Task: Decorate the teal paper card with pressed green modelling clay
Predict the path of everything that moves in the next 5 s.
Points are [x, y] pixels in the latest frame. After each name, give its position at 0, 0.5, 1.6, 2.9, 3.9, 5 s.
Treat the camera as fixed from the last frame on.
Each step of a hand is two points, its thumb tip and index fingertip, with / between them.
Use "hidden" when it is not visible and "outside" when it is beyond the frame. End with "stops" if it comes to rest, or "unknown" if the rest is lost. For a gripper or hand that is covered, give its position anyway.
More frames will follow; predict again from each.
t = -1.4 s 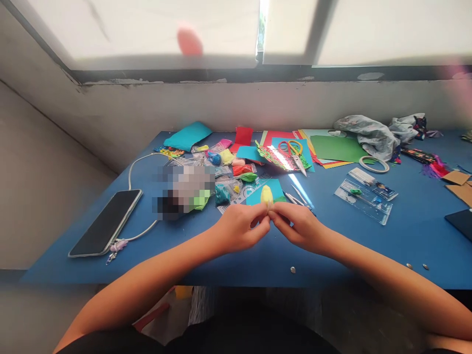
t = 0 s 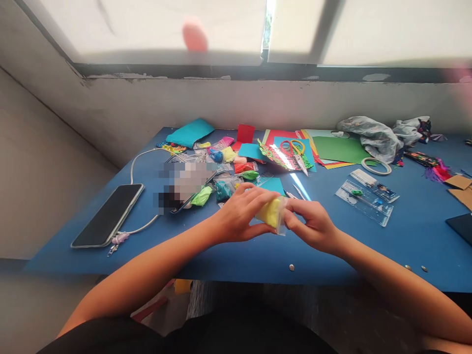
plastic packet of yellow clay: [273, 213] [269, 206] [276, 211] [264, 204] [263, 212] [266, 208]
small lump of yellow clay: hidden hidden hidden [338, 156] [283, 231] [287, 225]
left hand: [279, 235]/[282, 195] [275, 220]/[272, 197] [271, 221]/[273, 223] [275, 210]/[263, 203] [266, 216]/[266, 203] [262, 208]/[265, 202]
right hand: [285, 212]/[291, 226] [282, 206]/[282, 201] [285, 212]/[278, 212] [332, 149]/[330, 150] [267, 230]/[262, 219] [264, 217]/[255, 222]

